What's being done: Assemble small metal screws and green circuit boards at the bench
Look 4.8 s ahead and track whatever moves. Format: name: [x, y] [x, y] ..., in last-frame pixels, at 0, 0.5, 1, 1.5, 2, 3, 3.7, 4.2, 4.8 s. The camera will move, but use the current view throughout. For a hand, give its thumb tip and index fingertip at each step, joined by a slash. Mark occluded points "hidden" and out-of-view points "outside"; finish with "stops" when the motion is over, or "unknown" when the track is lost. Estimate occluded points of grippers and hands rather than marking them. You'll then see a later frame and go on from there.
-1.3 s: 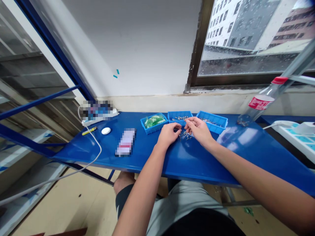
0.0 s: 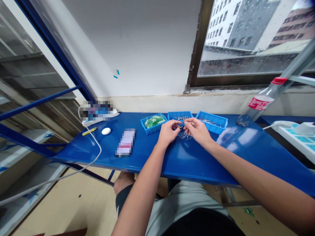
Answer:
left hand: [179, 128]/[183, 124] [181, 125]/[180, 120] [181, 126]/[183, 126] [181, 125]/[181, 125] [181, 123]/[182, 123] [182, 126]/[180, 125] [181, 124]/[177, 119] [182, 125]/[178, 119] [180, 127]/[183, 124]

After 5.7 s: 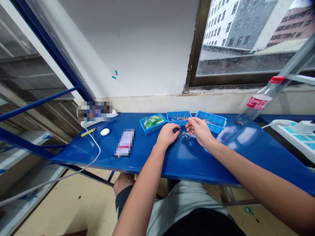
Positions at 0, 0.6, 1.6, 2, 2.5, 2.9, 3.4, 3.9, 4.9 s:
small metal screw: [188, 120] [181, 124] [180, 124] [179, 125] [181, 125] [182, 124] [180, 125] [181, 125] hidden
left hand: [179, 132]/[183, 129] [179, 127]/[181, 123] [179, 127]/[182, 123] [179, 128]/[180, 122] [181, 126]/[180, 120] [183, 126]/[182, 126] [181, 128]/[182, 125] [181, 126]/[178, 122] [174, 122]/[175, 119]
right hand: [188, 119]/[187, 121] [181, 125]/[182, 124] [181, 128]/[181, 125] [181, 127]/[181, 126] [181, 128]/[182, 125] [183, 127]/[182, 125] [182, 126]/[182, 124] [181, 126]/[184, 123] [181, 132]/[177, 131]

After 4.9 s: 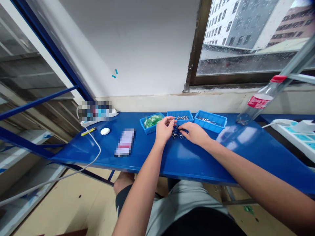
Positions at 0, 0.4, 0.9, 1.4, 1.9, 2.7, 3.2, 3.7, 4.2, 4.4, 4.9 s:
small metal screw: hidden [180, 127] [181, 124] [181, 124] [182, 124] [180, 124] [180, 124] [185, 117] hidden hidden hidden
left hand: [174, 121]/[176, 119] [174, 122]/[176, 120] [181, 127]/[182, 126] [180, 125]/[179, 120] [183, 125]/[183, 125] [180, 126]/[177, 118] [181, 125]/[177, 118] [172, 120]/[169, 113] stops
right hand: [181, 131]/[177, 130] [182, 129]/[179, 128] [182, 124]/[183, 122] [181, 126]/[182, 121] [183, 127]/[181, 125] [181, 126]/[183, 123] [181, 125]/[184, 121] [186, 118]/[185, 118] [180, 131]/[177, 128] stops

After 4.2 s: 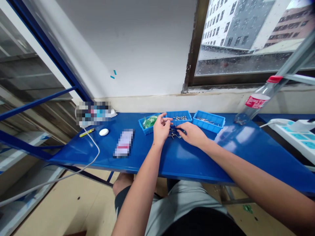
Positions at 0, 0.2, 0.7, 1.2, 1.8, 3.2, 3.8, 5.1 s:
small metal screw: hidden hidden hidden hidden [179, 127] [180, 125] [180, 124] [185, 115]
left hand: [170, 121]/[168, 114] [170, 121]/[168, 114] [171, 121]/[170, 115] [170, 122]/[170, 116] [172, 123]/[171, 116] [178, 127]/[180, 121] [181, 125]/[182, 124] [171, 119]/[170, 115]
right hand: [179, 131]/[176, 129] [179, 131]/[176, 128] [179, 131]/[177, 129] [181, 130]/[177, 129] [182, 129]/[177, 128] [180, 127]/[181, 123] [181, 127]/[180, 125] [187, 117]/[186, 116]

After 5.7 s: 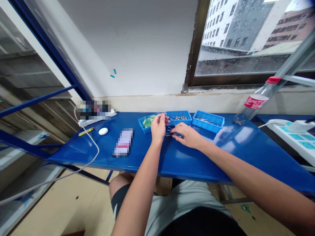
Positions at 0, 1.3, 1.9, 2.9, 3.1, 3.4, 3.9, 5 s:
small metal screw: [171, 134] [177, 126] [180, 122] [180, 123] [196, 111] [187, 120] hidden hidden
left hand: [163, 114]/[166, 115] [177, 124]/[180, 121] [179, 124]/[176, 115] [180, 124]/[175, 115] [174, 118]/[173, 115] [171, 115]/[171, 115] [170, 116]/[171, 116] [181, 123]/[180, 116]
right hand: [174, 137]/[169, 135] [179, 127]/[178, 127] [181, 122]/[180, 123] [180, 124]/[179, 125] [191, 115]/[189, 118] [187, 121]/[186, 122] [190, 130]/[187, 129] [179, 128]/[178, 128]

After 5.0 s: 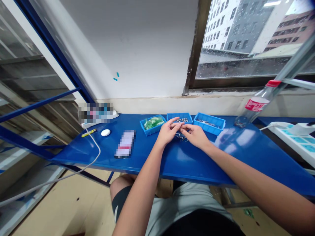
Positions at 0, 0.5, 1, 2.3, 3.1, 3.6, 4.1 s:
left hand: [182, 125]/[181, 118] [182, 126]/[179, 126] [182, 126]/[182, 125] [175, 122]/[176, 119] [181, 126]/[182, 126] [182, 128]/[182, 126] [180, 131]/[181, 124]

